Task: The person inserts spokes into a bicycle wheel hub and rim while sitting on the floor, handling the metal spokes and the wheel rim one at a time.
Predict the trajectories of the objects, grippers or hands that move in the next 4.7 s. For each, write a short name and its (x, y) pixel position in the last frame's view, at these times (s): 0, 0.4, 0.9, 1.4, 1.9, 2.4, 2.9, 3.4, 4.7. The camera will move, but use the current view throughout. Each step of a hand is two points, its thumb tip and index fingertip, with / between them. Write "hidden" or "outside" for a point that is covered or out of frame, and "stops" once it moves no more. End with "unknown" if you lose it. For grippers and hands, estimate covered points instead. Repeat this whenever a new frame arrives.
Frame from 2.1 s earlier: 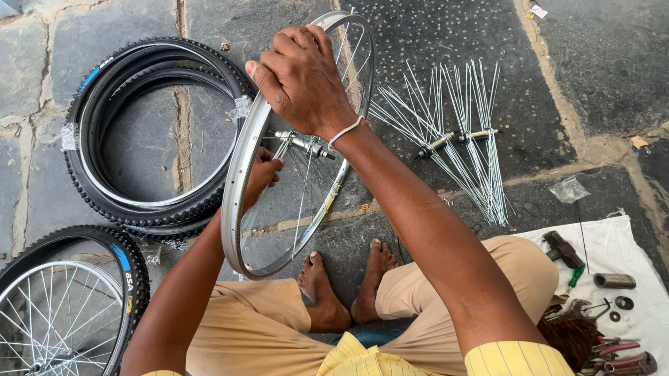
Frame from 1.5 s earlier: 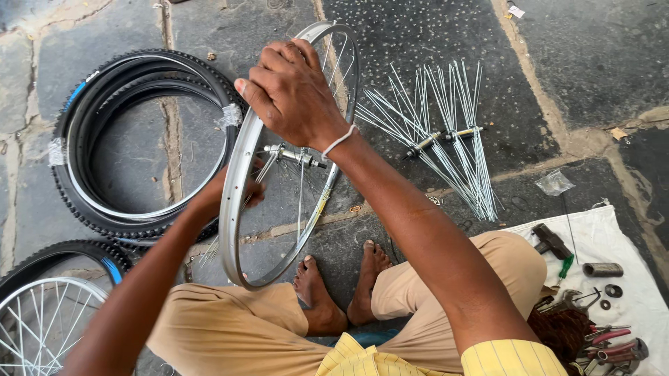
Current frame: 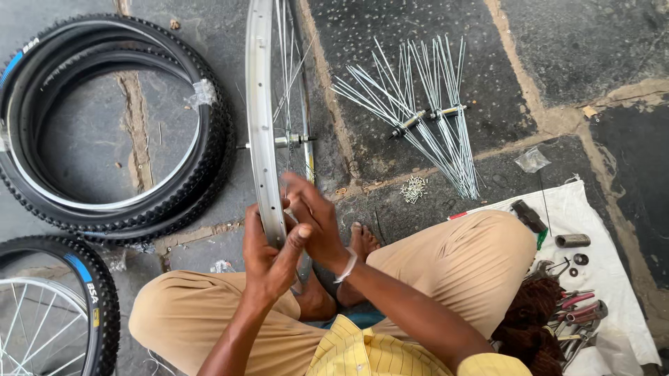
silver bicycle rim with hub and spokes: (278, 140) (270, 132) (269, 130) (269, 129) (268, 128) (268, 125) (287, 129) (269, 117) (271, 124)
left hand: (308, 229)/(283, 204) (301, 212)/(275, 193) (299, 209)/(272, 191) (296, 208)/(270, 190) (299, 211)/(273, 191) (303, 208)/(275, 187) (310, 192)/(284, 159) (289, 188)/(263, 171) (315, 182)/(298, 174)
right hand: (298, 203)/(292, 186) (290, 156)/(297, 162) (293, 154)/(296, 159) (313, 164)/(317, 155) (293, 158)/(301, 152) (300, 158)/(305, 158) (312, 152)/(307, 147) (438, 202)/(446, 201) (412, 118)/(412, 117)

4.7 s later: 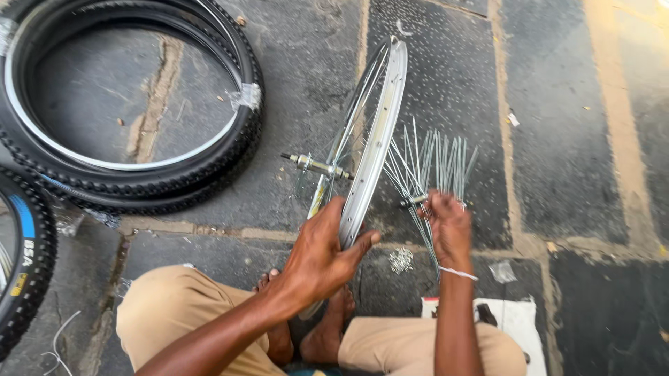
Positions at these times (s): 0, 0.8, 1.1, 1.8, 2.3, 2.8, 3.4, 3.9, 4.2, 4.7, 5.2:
silver bicycle rim with hub and spokes: (355, 167) (349, 192) (351, 191) (355, 193) (358, 189) (352, 189) (347, 189) (344, 189) stops
left hand: (377, 237)/(358, 222) (382, 238)/(371, 204) (377, 236)/(364, 224) (373, 235)/(362, 222) (380, 234)/(369, 225) (375, 238)/(370, 222) (388, 245)/(379, 217) (384, 241)/(378, 211) (393, 248)/(377, 224) (395, 248)/(388, 212) (394, 234)/(380, 207)
right hand: (431, 204)/(430, 204) (370, 228)/(357, 202) (367, 236)/(374, 225) (367, 239)/(375, 227) (369, 232)/(382, 222) (367, 240)/(375, 225) (383, 253)/(379, 237) (380, 243)/(383, 225) (395, 237)/(385, 219) (386, 243)/(382, 220) (384, 227)/(403, 219)

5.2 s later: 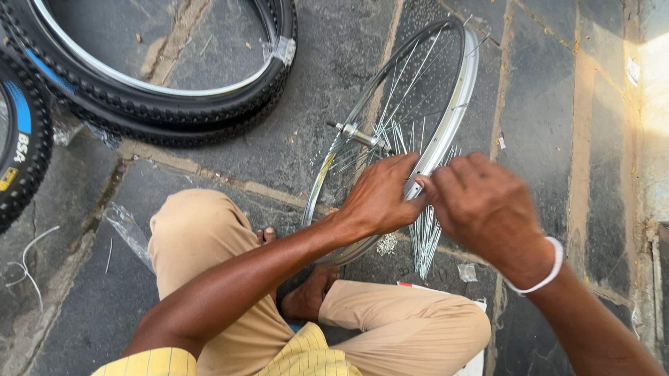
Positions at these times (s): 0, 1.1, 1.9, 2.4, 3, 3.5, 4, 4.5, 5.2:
silver bicycle rim with hub and spokes: (391, 141) (394, 132) (396, 124) (396, 135) (393, 146) (385, 148) (372, 137) stops
left hand: (428, 192)/(416, 168) (395, 207)/(374, 163) (397, 199)/(386, 173) (407, 199)/(386, 188) (401, 203)/(414, 163) (408, 209)/(413, 171) (372, 173)/(366, 150) (319, 175)/(313, 145) (325, 171)/(315, 142)
right hand: (427, 182)/(443, 179) (443, 171)/(450, 175) (367, 233)/(368, 230) (404, 182)/(398, 181) (410, 192)/(403, 169) (406, 196)/(403, 173) (350, 171)/(336, 159) (299, 187)/(291, 163) (297, 182)/(282, 154)

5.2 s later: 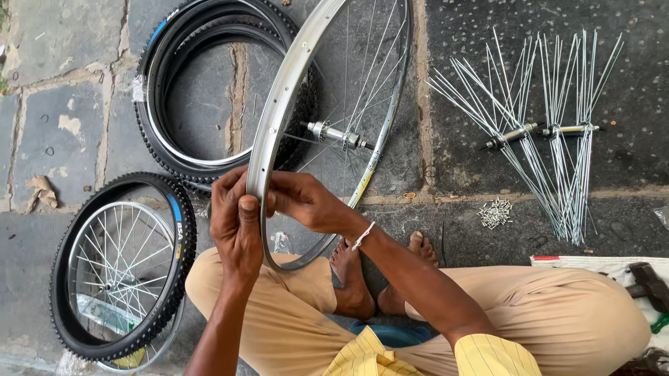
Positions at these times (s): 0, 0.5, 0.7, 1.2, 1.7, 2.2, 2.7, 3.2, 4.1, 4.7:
silver bicycle rim with hub and spokes: (329, 127) (333, 128) (331, 133) (344, 130) (344, 139) (341, 143) (352, 148) (345, 131) (331, 153) (310, 169)
left hand: (250, 201)/(256, 172) (253, 198)/(258, 170) (250, 201)/(258, 172) (267, 217)/(287, 233) (346, 216)/(320, 179) (342, 215)/(318, 180) (365, 220)/(352, 172) (346, 222)/(317, 192) (370, 217)/(352, 188) (363, 218)/(343, 177)
right hand: (267, 209)/(251, 191) (268, 196)/(250, 182) (269, 196)/(255, 187) (338, 179)/(338, 175) (351, 189)/(366, 167) (370, 165)/(373, 174) (358, 183)/(350, 165) (491, 207)/(495, 207) (343, 194)/(335, 185) (340, 202)/(330, 186)

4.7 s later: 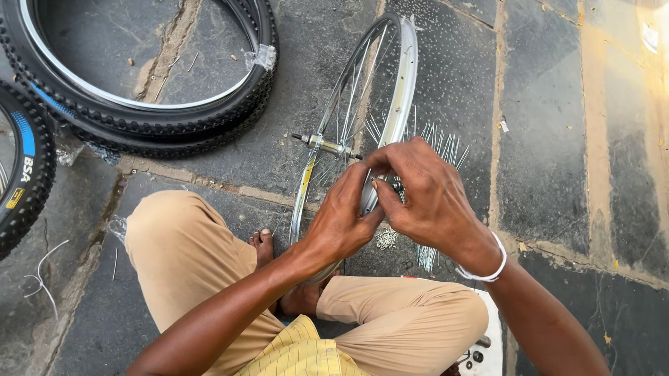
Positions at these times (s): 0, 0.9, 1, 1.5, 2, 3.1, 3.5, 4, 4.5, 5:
silver bicycle rim with hub and spokes: (353, 148) (360, 146) (363, 146) (368, 142) (376, 144) (373, 144) (379, 146) (376, 144) (364, 143) (383, 153)
left hand: (384, 205)/(382, 165) (377, 182)/(372, 168) (369, 173)/(367, 156) (325, 172)/(325, 150) (334, 163)/(328, 140) (332, 161)/(328, 138) (333, 162)/(328, 138) (339, 160)/(335, 136) (327, 155)/(323, 141) (352, 169)/(359, 149)
right hand: (379, 185)/(377, 169) (391, 168)/(394, 169) (369, 171)/(359, 164) (332, 177)/(310, 157) (317, 172)/(308, 149) (317, 161)/(301, 148) (333, 171)/(320, 151) (317, 166)/(306, 146) (334, 152)/(316, 168) (363, 168)/(338, 169)

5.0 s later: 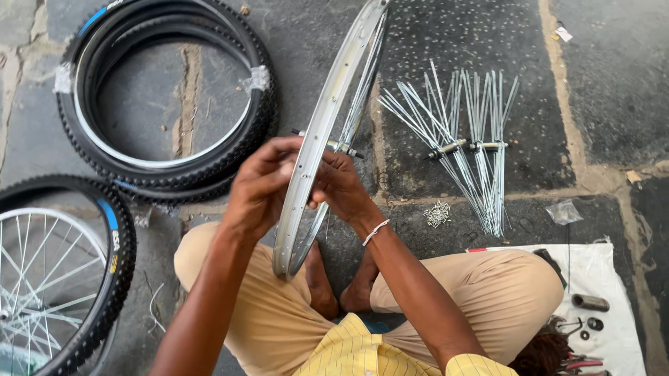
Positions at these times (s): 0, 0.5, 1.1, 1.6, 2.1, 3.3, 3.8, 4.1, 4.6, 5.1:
silver bicycle rim with hub and spokes: (330, 140) (323, 141) (322, 143) (319, 142) (327, 128) (343, 122) (321, 126) (318, 110) (332, 120) (311, 141)
left hand: (289, 169)/(303, 145) (294, 173)/(298, 154) (298, 176)/(296, 149) (292, 161)/(282, 123) (322, 151)/(313, 147) (316, 209)/(327, 170) (326, 187)/(305, 171) (331, 179)/(312, 158) (338, 186)/(339, 162) (352, 185)/(345, 159)
right hand: (319, 162)/(298, 169) (318, 163)/(299, 163) (317, 164)/(303, 170) (318, 163)/(302, 168) (291, 69)/(296, 59) (308, 60)/(326, 75) (451, 201)/(454, 196) (440, 206)/(439, 198) (425, 185)/(432, 183) (332, 175)/(320, 154)

